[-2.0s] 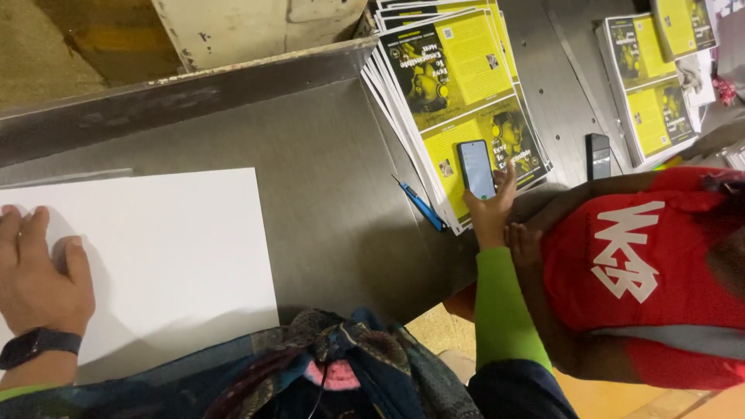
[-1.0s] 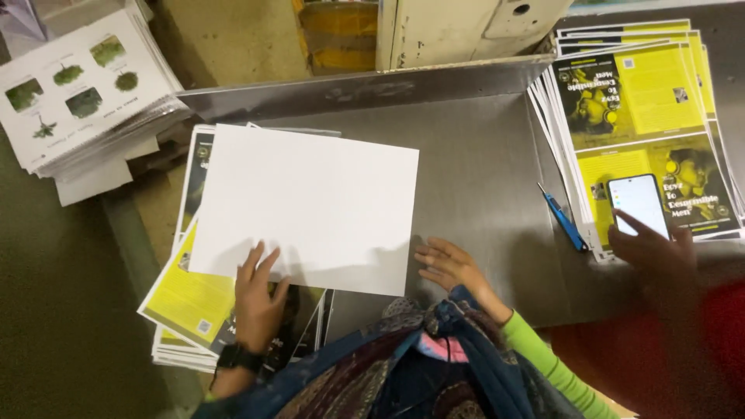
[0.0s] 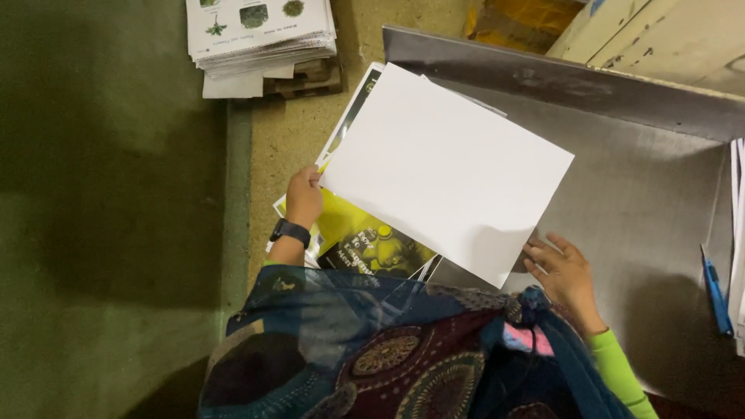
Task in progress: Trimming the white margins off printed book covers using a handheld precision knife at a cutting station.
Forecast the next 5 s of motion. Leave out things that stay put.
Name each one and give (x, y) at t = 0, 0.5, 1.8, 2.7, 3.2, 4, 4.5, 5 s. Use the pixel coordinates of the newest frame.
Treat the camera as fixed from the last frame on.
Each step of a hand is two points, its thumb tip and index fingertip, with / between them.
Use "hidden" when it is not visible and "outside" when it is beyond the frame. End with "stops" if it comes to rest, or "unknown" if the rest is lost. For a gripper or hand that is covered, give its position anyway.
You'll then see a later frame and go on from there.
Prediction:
blue precision knife: (716, 294) (716, 294) (710, 268) (687, 277) (680, 246) (654, 249) (656, 229) (607, 278)
yellow-black book cover sheet with white back: (445, 175) (471, 177) (498, 148) (508, 152) (508, 192) (539, 265) (522, 217) (493, 225)
left hand: (314, 182)/(316, 166) (341, 178)/(338, 171) (429, 226)/(415, 236) (413, 217)/(408, 199) (412, 227)/(410, 226) (408, 246)/(508, 262) (396, 232)/(387, 165) (409, 237)/(391, 216)
right hand: (533, 250)/(549, 234) (538, 246)/(551, 236) (708, 293)/(713, 275) (688, 295)/(696, 297) (677, 261)/(672, 254) outside/(666, 203) (644, 221)/(671, 225) (586, 265)/(613, 266)

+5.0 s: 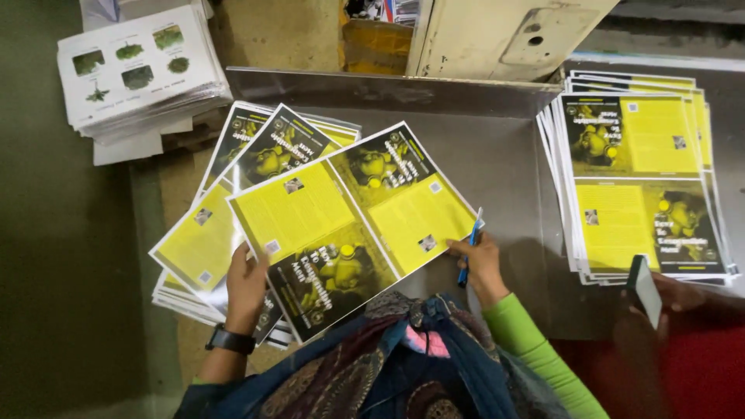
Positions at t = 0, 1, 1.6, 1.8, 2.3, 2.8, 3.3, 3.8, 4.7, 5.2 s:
blue precision knife: (470, 248) (500, 241) (424, 197) (363, 174) (431, 136) (438, 151) (730, 58) (596, 244) (540, 296) (572, 278)
yellow-black book cover sheet with white back: (355, 223) (370, 216) (394, 213) (415, 230) (430, 247) (449, 237) (521, 126) (473, 171) (432, 233) (452, 207)
left hand: (270, 251)/(254, 236) (268, 239)/(255, 207) (316, 215)/(309, 174) (350, 215)/(347, 175) (325, 232)/(333, 216) (328, 230)/(344, 214) (281, 239)/(290, 221) (317, 223)/(303, 197) (332, 244)/(328, 228) (322, 246)/(319, 234)
right hand: (442, 240)/(464, 236) (484, 251)/(488, 244) (422, 193)/(396, 179) (373, 170)/(345, 158) (437, 137)/(425, 131) (433, 160)/(426, 150) (679, 68)/(685, 72) (569, 229)/(581, 224) (518, 287)/(528, 274) (536, 276)/(548, 270)

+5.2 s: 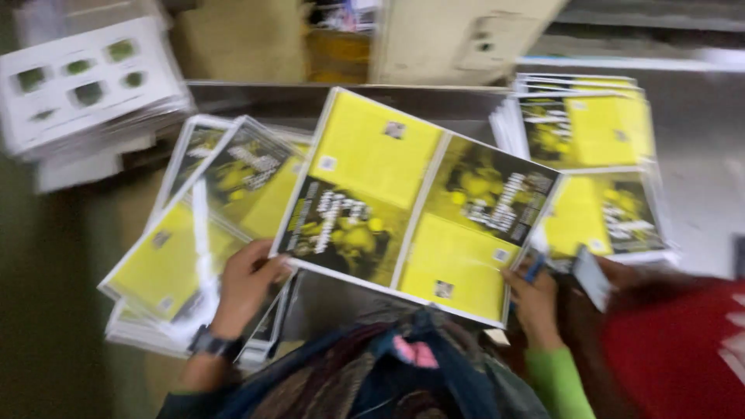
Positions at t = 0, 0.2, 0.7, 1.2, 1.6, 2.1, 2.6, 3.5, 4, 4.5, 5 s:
blue precision knife: (534, 269) (544, 272) (634, 299) (635, 231) (556, 220) (450, 206) (387, 219) (471, 264) (496, 260) (484, 265) (465, 260)
yellow-black book cover sheet with white back: (417, 209) (422, 205) (603, 171) (599, 152) (584, 152) stops
yellow-black book cover sheet with white back: (221, 221) (221, 221) (221, 221) (221, 221) (221, 221) (224, 236) (244, 250) (336, 224) (372, 217) (360, 212) (83, 147)
left hand: (289, 258)/(285, 246) (276, 249)/(279, 246) (264, 250)/(272, 247) (260, 258)/(269, 250) (258, 271)/(262, 261) (299, 281)/(274, 247) (306, 306)/(296, 276) (232, 266)/(226, 251) (249, 262)/(250, 243) (255, 266)/(256, 258) (258, 208)/(259, 167)
right hand: (502, 270)/(513, 263) (514, 270)/(527, 264) (611, 276)/(636, 273) (643, 265)/(623, 223) (619, 225)/(639, 222) (445, 221)/(449, 213) (366, 224)/(373, 215) (451, 256)/(460, 248) (473, 256)/(485, 250) (463, 256)/(472, 251) (444, 258)/(444, 250)

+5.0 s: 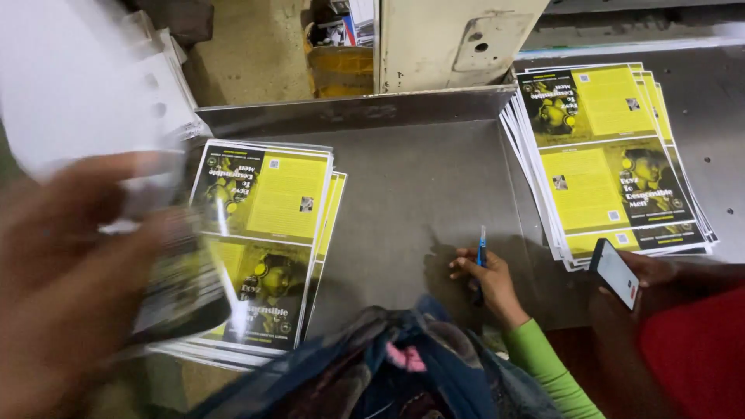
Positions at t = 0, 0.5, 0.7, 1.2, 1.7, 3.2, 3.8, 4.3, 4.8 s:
blue precision knife: (481, 262) (476, 286) (479, 269) (417, 170) (411, 163) (423, 194) (439, 225) (453, 252) (463, 275)
yellow-black book cover sheet with white back: (99, 175) (317, 237) (329, 227) (325, 220) (322, 223) stops
left hand: (263, 221)/(263, 182) (424, 219)/(420, 209) (439, 213)/(421, 200) (399, 205)/(398, 160) (402, 213)/(397, 156) (388, 200)/(397, 155) (406, 212)/(398, 157) stops
right hand: (458, 261)/(458, 253) (473, 292)/(474, 279) (476, 267)/(480, 256) (416, 180)/(412, 162) (411, 170)/(405, 155) (428, 202)/(420, 189) (443, 230)/(434, 216) (452, 261)/(445, 244) (465, 286)/(459, 265)

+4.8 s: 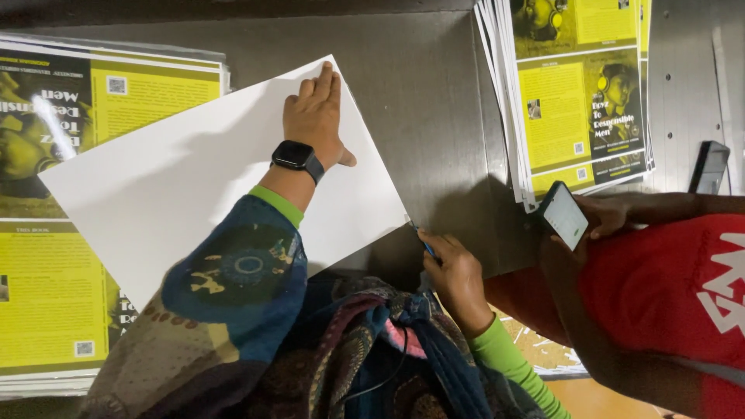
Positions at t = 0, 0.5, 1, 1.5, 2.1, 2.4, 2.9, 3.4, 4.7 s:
blue precision knife: (426, 244) (438, 251) (438, 255) (521, 214) (497, 197) (473, 186) (431, 165) (385, 143) (433, 248)
smartphone with lit screen: (563, 215) (563, 215) (563, 215) (525, 242) (501, 223) (486, 204) (432, 54) (444, 73) (444, 73)
yellow-black book cover sheet with white back: (231, 192) (233, 198) (246, 217) (233, 215) (228, 217) (228, 217) (243, 220) (253, 200) (254, 224)
left hand: (351, 166)/(336, 75) (353, 186)/(343, 114) (348, 277)/(367, 231) (332, 265)/(332, 223) (326, 262)/(334, 227) (327, 260)/(335, 230) (329, 253)/(337, 232) (306, 119)/(276, 81) (299, 122)/(293, 126)
right hand: (428, 257)/(421, 232) (433, 264)/(437, 242) (435, 254)/(434, 246) (514, 249)/(528, 212) (494, 241)/(507, 205) (473, 227)/(501, 190) (419, 89)/(458, 49) (374, 165)/(385, 143) (410, 260)/(414, 256)

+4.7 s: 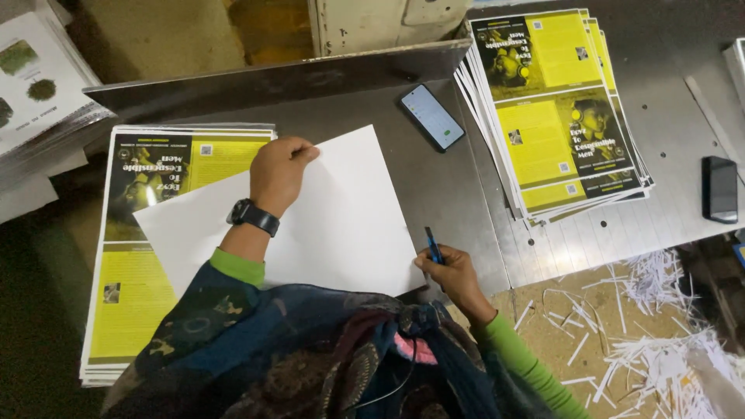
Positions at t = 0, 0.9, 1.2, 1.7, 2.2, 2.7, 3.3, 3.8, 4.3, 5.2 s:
blue precision knife: (434, 249) (601, 291) (501, 250) (542, 255) (568, 253) (590, 250) (593, 250) (607, 213) (612, 84) (394, 185)
yellow-black book cover sheet with white back: (289, 227) (341, 251) (350, 269) (411, 261) (444, 240) (475, 206) (488, 188) (493, 175) (465, 151) (286, 215)
left hand: (319, 150)/(316, 154) (366, 171)/(364, 174) (396, 194)/(394, 200) (307, 200)/(298, 201) (330, 216)/(330, 194) (336, 209)/(351, 198) (336, 205)/(350, 183) (337, 198)/(331, 172) (355, 184)/(314, 134) (336, 292)/(339, 296)
right hand: (415, 260)/(420, 257) (578, 304)/(594, 282) (480, 263)/(481, 249) (517, 250)/(516, 252) (544, 247)/(545, 252) (564, 240)/(569, 244) (569, 236)/(573, 240) (580, 204)/(587, 205) (563, 94)/(586, 89) (380, 200)/(390, 185)

